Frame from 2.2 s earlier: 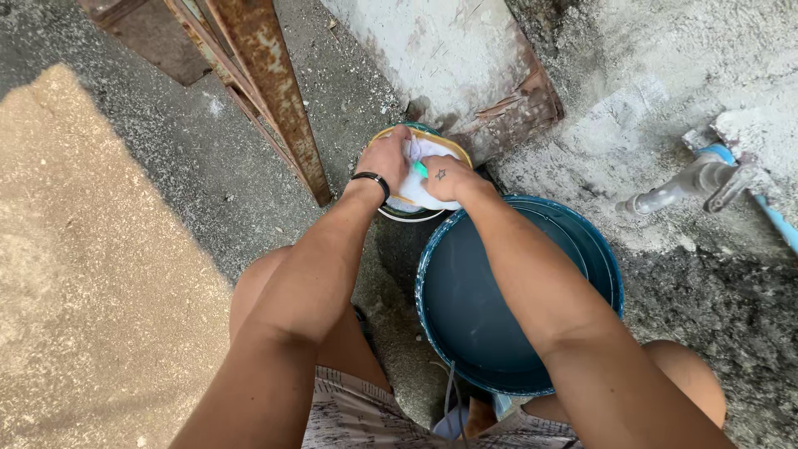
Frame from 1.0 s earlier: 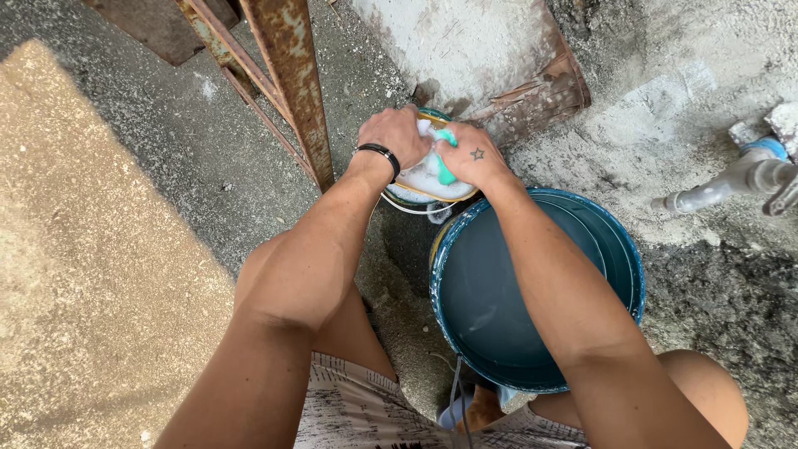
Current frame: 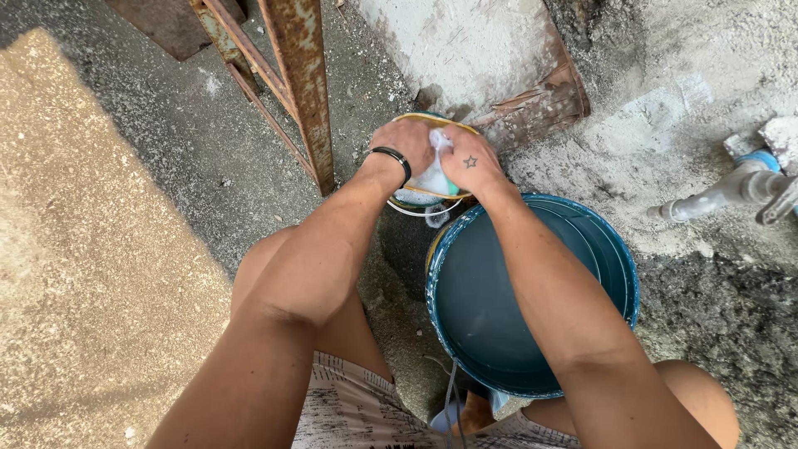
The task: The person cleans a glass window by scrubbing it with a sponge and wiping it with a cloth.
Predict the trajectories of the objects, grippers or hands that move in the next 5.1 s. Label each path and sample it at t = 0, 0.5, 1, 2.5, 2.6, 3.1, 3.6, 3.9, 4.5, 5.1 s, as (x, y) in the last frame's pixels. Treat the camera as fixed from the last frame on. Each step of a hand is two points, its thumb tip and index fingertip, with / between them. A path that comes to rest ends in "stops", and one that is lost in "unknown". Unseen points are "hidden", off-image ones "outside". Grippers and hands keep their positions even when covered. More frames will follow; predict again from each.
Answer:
round green sponge: (451, 186) (445, 156) (459, 120) (462, 128) (465, 129) (459, 109) (469, 121) (474, 127) (594, 112) hidden
white cloth: (438, 142) (434, 150) (434, 111) (435, 119) (438, 120) (444, 105) (446, 116) (432, 110) (535, 135) hidden
left hand: (425, 145)/(423, 131) (422, 150)/(436, 130) (446, 126)/(438, 109) (443, 128)/(429, 111) (451, 93)/(442, 98) (435, 97)/(440, 93) (439, 95)/(440, 98) (426, 84)/(435, 82) (512, 41)/(562, 92) unknown
right hand: (444, 148)/(443, 128) (446, 171)/(445, 145) (452, 134)/(453, 111) (447, 140)/(447, 130) (459, 112)/(449, 109) (452, 116)/(457, 97) (454, 105)/(458, 103) (473, 103)/(473, 105) (630, 54)/(588, 71) unknown

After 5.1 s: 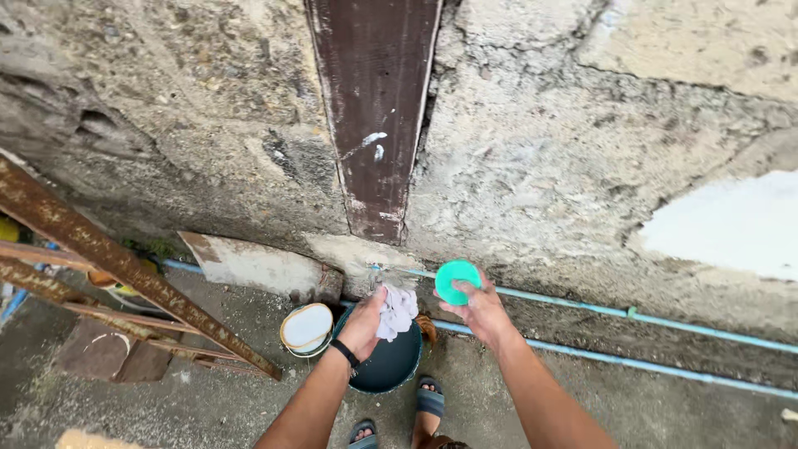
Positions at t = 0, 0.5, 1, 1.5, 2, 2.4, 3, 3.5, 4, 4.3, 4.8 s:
round green sponge: (456, 282) (589, 354) outside outside hidden outside outside outside hidden outside hidden
white cloth: (395, 311) (533, 361) (750, 361) outside hidden hidden outside outside outside hidden outside
left hand: (382, 291)/(397, 296) (529, 337)/(537, 341) (738, 351)/(745, 344) outside unknown
right hand: (456, 282)/(455, 269) (598, 349)/(590, 335) outside outside unknown

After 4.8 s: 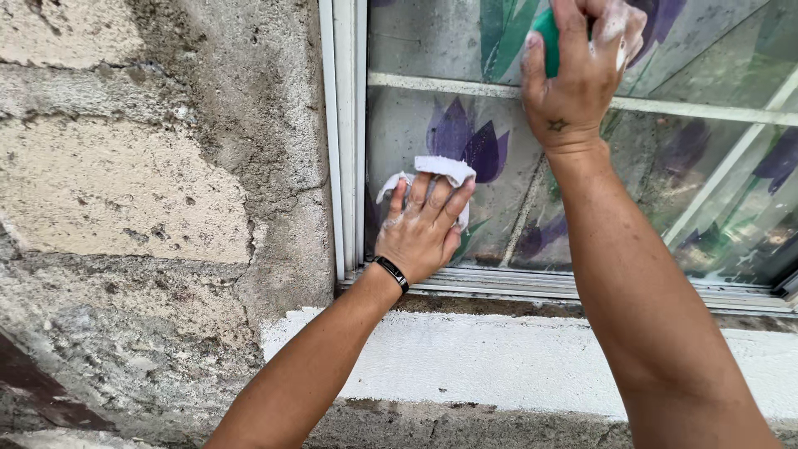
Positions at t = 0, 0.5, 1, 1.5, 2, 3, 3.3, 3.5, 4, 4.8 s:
round green sponge: (549, 40) (504, 204) (516, 22) (483, 182) outside outside (618, 92) (572, 189) (697, 25) (624, 206)
white cloth: (431, 181) (421, 58) (410, 204) outside (413, 101) (487, 160) (503, 106) outside (535, 137) outside
left hand: (456, 223)/(468, 177) (473, 100)/(463, 26) (439, 245)/(446, 200) (477, 16)/outside (454, 155)/(454, 91) (512, 205)/(530, 155) (537, 165)/(552, 102) (589, 52)/outside (562, 190)/(584, 133) (677, 36)/outside
right hand: (530, 52)/(550, 3) (468, 238)/(466, 199) (527, 28)/outside (459, 201)/(453, 165) outside outside (595, 107)/(639, 46) (541, 202)/(560, 162) (676, 40)/outside (608, 212)/(627, 174)

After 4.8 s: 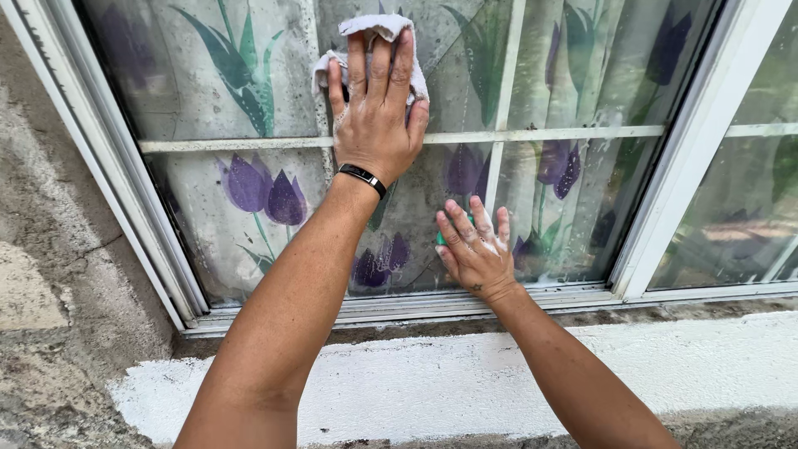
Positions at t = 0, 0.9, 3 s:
round green sponge: (449, 237) (484, 133) (510, 207)
white cloth: (372, 52) (416, 166) hidden
left hand: (423, 106)/(409, 40) (449, 213)/(452, 165) unknown
right hand: (442, 244)/(441, 211) (478, 141)/(487, 93) (501, 216)/(511, 179)

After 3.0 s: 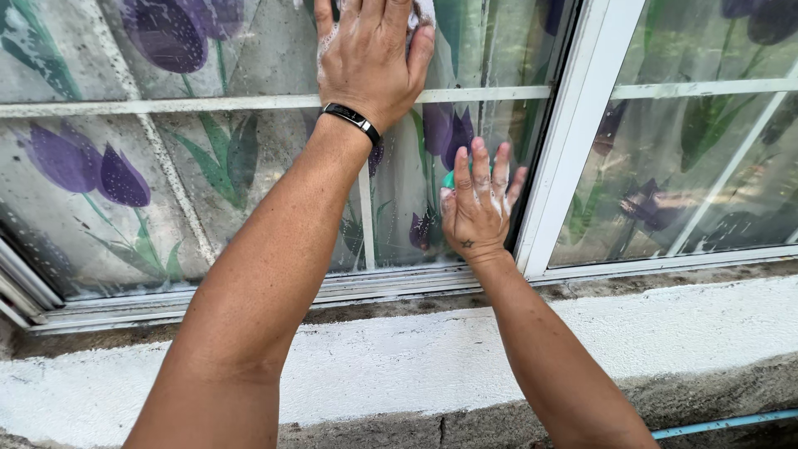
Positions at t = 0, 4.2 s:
round green sponge: (454, 182) (484, 216)
right hand: (446, 191)/(455, 152) (468, 233)/(463, 221)

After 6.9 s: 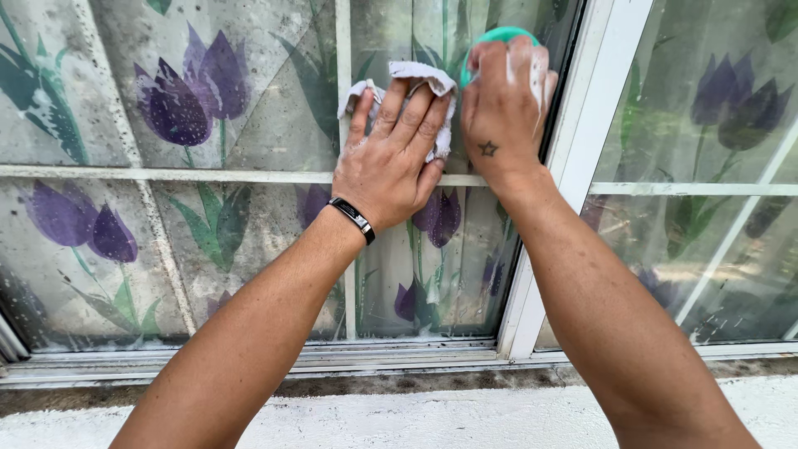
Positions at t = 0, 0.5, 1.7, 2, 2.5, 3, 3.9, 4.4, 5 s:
round green sponge: (496, 47) (465, 149) outside outside outside outside (460, 114) outside outside
white cloth: (405, 97) outside outside outside outside outside outside outside outside
left hand: (440, 162)/(445, 94) outside outside outside outside outside outside outside (440, 20)/outside
right hand: (484, 85)/(480, 65) (447, 177)/(442, 158) outside outside outside outside (430, 163)/(437, 144) outside outside

